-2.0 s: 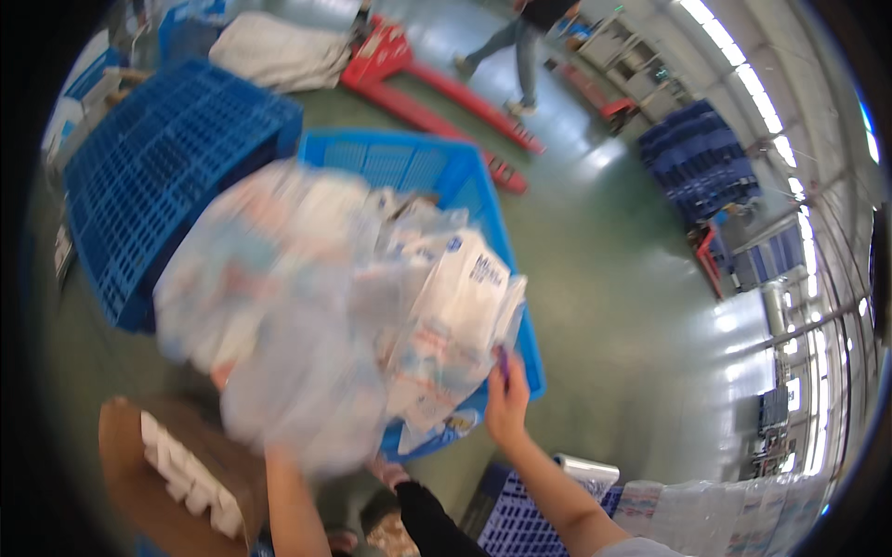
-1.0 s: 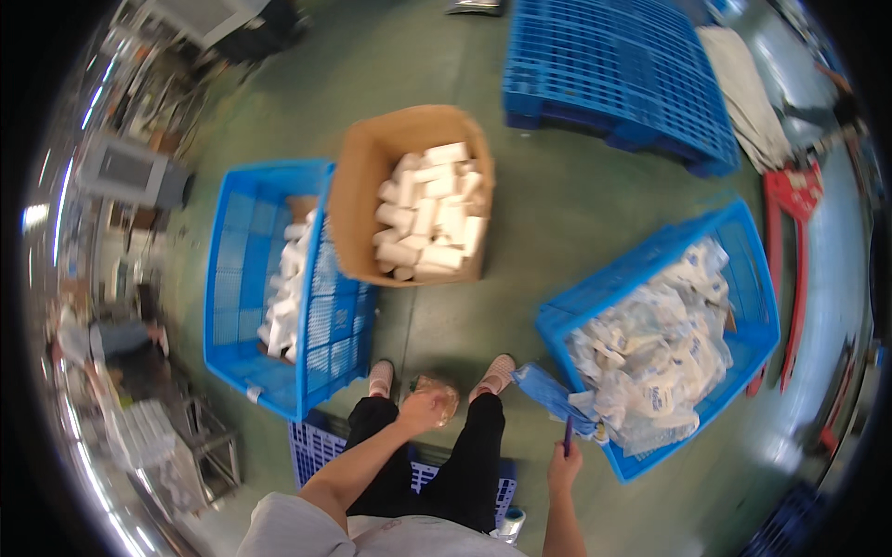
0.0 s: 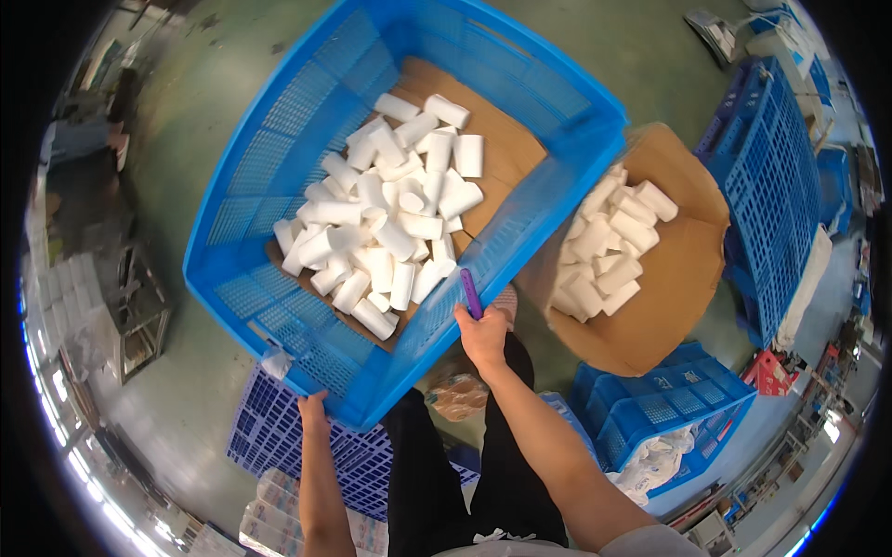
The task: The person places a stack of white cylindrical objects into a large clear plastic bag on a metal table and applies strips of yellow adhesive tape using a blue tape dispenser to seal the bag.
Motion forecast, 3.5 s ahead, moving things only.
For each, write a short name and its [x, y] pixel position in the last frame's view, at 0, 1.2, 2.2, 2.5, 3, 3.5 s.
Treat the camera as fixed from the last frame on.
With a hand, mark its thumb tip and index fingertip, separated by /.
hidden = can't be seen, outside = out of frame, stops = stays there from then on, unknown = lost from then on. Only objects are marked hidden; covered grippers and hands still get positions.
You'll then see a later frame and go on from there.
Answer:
purple utility knife: [471, 295] [647, 296] [541, 430] [511, 404] [436, 338] [442, 327]
large blue crate of white rolls: [397, 209] [430, 141] stops
cardboard box of white rolls: [627, 251] [644, 211] [663, 118] stops
left hand: [321, 390]/[315, 386] [571, 287]/[572, 282] [472, 445]/[478, 434] [319, 448]/[322, 436] [353, 449]/[358, 442] [373, 503]/[374, 495]
right hand: [456, 304]/[466, 319] [632, 296]/[637, 303] [543, 432]/[539, 440] [512, 422]/[511, 426] [445, 339]/[444, 349] [449, 334]/[454, 346]

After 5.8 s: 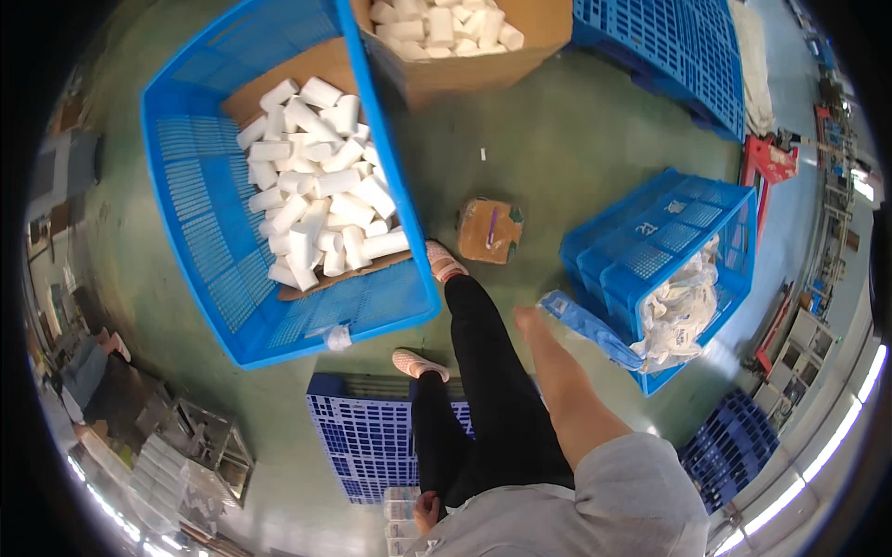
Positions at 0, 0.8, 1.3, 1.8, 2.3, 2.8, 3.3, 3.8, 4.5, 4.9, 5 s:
clear plastic bag of stacked white rolls: [174, 480] [174, 480] [174, 480] [165, 482] [159, 472] [163, 479] [162, 471] [194, 493] [215, 488] [215, 497] [216, 497]
left hand: [439, 493]/[435, 488] [382, 457]/[382, 453] [285, 494]/[285, 488] [283, 528]/[283, 526] [278, 532]/[278, 531] [239, 535]/[237, 533] [169, 511]/[166, 509] [179, 512]/[179, 512] [195, 524]/[189, 520] [193, 520]/[184, 514] [189, 516]/[183, 510]
right hand: [512, 300]/[513, 300] [349, 416]/[354, 406] [215, 436]/[217, 427] [177, 512]/[165, 516] [170, 508]/[169, 506] [172, 512]/[165, 519] [193, 512]/[193, 510] [220, 543]/[220, 546] [255, 542]/[256, 540] [247, 547]/[250, 542] [244, 544]/[244, 541]

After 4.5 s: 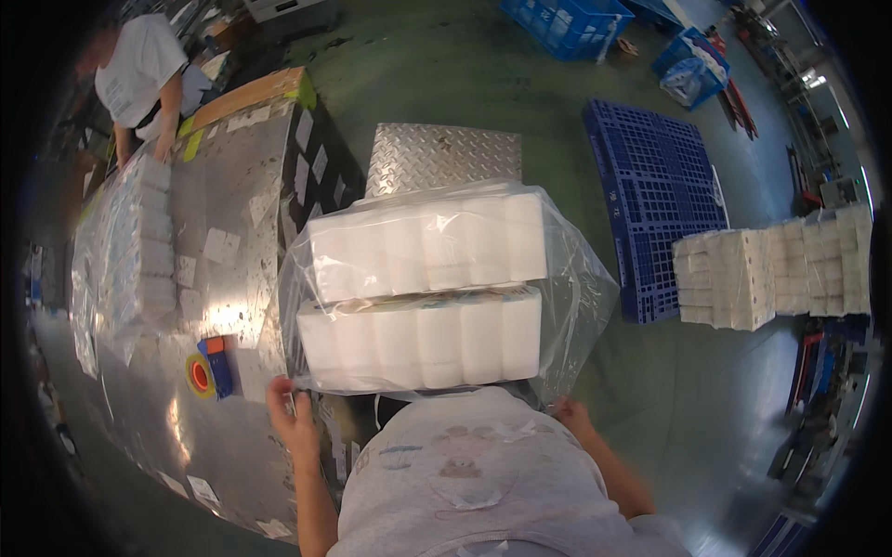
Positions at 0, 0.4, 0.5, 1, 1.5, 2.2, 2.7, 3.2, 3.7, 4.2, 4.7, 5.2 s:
clear plastic bag of stacked white rolls: [425, 292] [424, 305] [427, 299] [382, 262] [356, 255] [358, 246] [354, 241] [357, 240] [363, 243] [364, 246] [363, 245] [355, 243]
left hand: [306, 399]/[286, 379] [307, 380]/[275, 365] [296, 362]/[278, 346] [234, 297]/[222, 297] [219, 304]/[209, 300] [205, 278]/[196, 282] [175, 261]/[169, 263] [278, 335]/[273, 286] [258, 288]/[258, 289] [269, 267]/[270, 254] [302, 302]/[305, 280] [346, 304]/[338, 261]
right hand: [553, 404]/[549, 404] [584, 321]/[588, 301] [573, 312]/[574, 294] [562, 257]/[562, 256] [501, 286]/[497, 286] [555, 224]/[547, 229] [608, 188]/[599, 195] [606, 199]/[596, 191] [610, 204]/[602, 198] [424, 330]/[410, 308] [460, 262]/[466, 224] [375, 171]/[374, 164]

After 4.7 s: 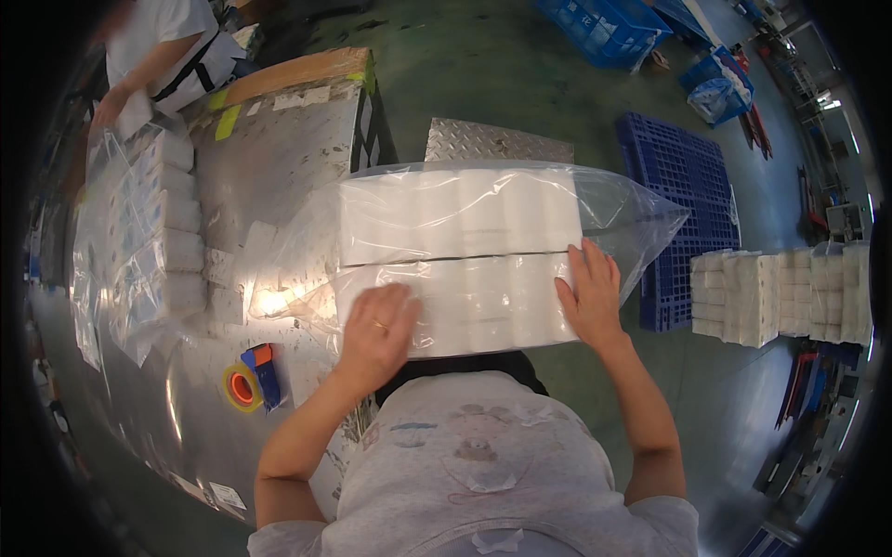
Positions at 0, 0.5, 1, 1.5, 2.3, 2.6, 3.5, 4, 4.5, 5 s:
blue and orange tape dispenser with yellow tape: [252, 380] [252, 380] [252, 380] [252, 380] [252, 380] [252, 380] [250, 379] [227, 358] [556, 412] [530, 456]
left hand: [401, 321]/[412, 299] [448, 323]/[442, 278] [444, 319]/[438, 272] [321, 292]/[321, 268] [385, 255]/[347, 221] [356, 253]/[340, 239] [283, 377]/[251, 377] [279, 358]/[269, 359] [466, 417]/[476, 391] [478, 448]/[515, 365]
right hand: [561, 285]/[570, 249] [507, 192]/[504, 184] [499, 278]/[495, 253] [495, 282]/[491, 256] [539, 249]/[563, 218] [566, 237]/[564, 226] [557, 262]/[567, 227] [440, 357]/[429, 318] [479, 410]/[530, 363] [486, 464]/[536, 399]

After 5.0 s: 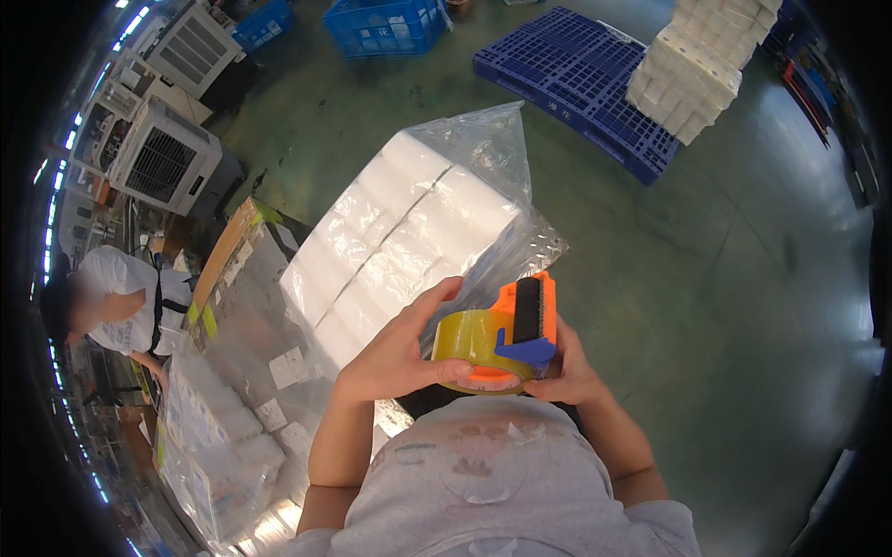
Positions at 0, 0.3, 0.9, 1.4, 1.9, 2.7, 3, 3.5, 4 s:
clear plastic bag of stacked white rolls: [397, 244] [397, 244] [397, 244] [397, 244] [397, 244] [397, 244] [397, 244] [407, 261] [402, 254]
blue and orange tape dispenser with yellow tape: [499, 338] [510, 358] [520, 364] [511, 361] [518, 377] [516, 304] [523, 306] [519, 309] [517, 311]
left hand: [472, 374]/[456, 284] [473, 363]/[489, 327] [483, 337]/[485, 340] [469, 349]/[470, 328] [466, 374]/[469, 346] [332, 142]/[330, 130] [370, 182]/[368, 176] [381, 189]/[371, 205] [403, 417]/[409, 421]
right hand: [522, 390]/[517, 298] [543, 399]/[515, 319] [551, 403]/[524, 322] [539, 403]/[526, 329] [524, 414]/[528, 343] [530, 348]/[522, 302] [535, 347]/[527, 300] [533, 349]/[521, 302] [534, 343]/[519, 304]

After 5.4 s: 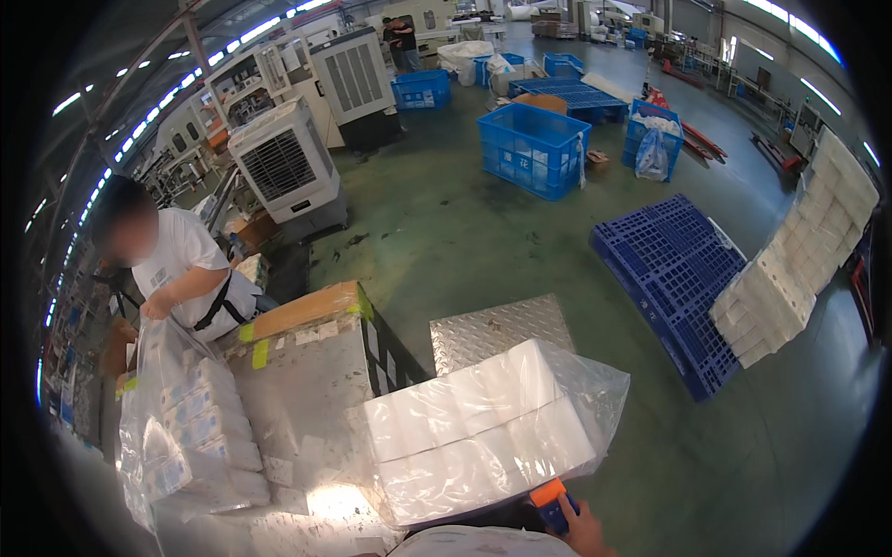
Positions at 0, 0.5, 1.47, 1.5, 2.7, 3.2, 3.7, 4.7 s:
blue and orange tape dispenser with yellow tape: [555, 507] [558, 503] [572, 524] [571, 522] [556, 529] [585, 524] [576, 519] [564, 533]
left hand: [400, 541]/[398, 548] [549, 502]/[561, 466] [537, 511]/[561, 488] [533, 511]/[558, 490] [534, 477]/[541, 488] [548, 481]/[556, 513] [537, 524]/[548, 506] [522, 522]/[521, 518]
right hand: [550, 530]/[560, 494] [551, 530]/[564, 493] [566, 550]/[578, 521] [565, 547]/[577, 519] outside/[574, 528] [580, 555]/[611, 520] [573, 553]/[607, 510] [582, 547]/[596, 503]

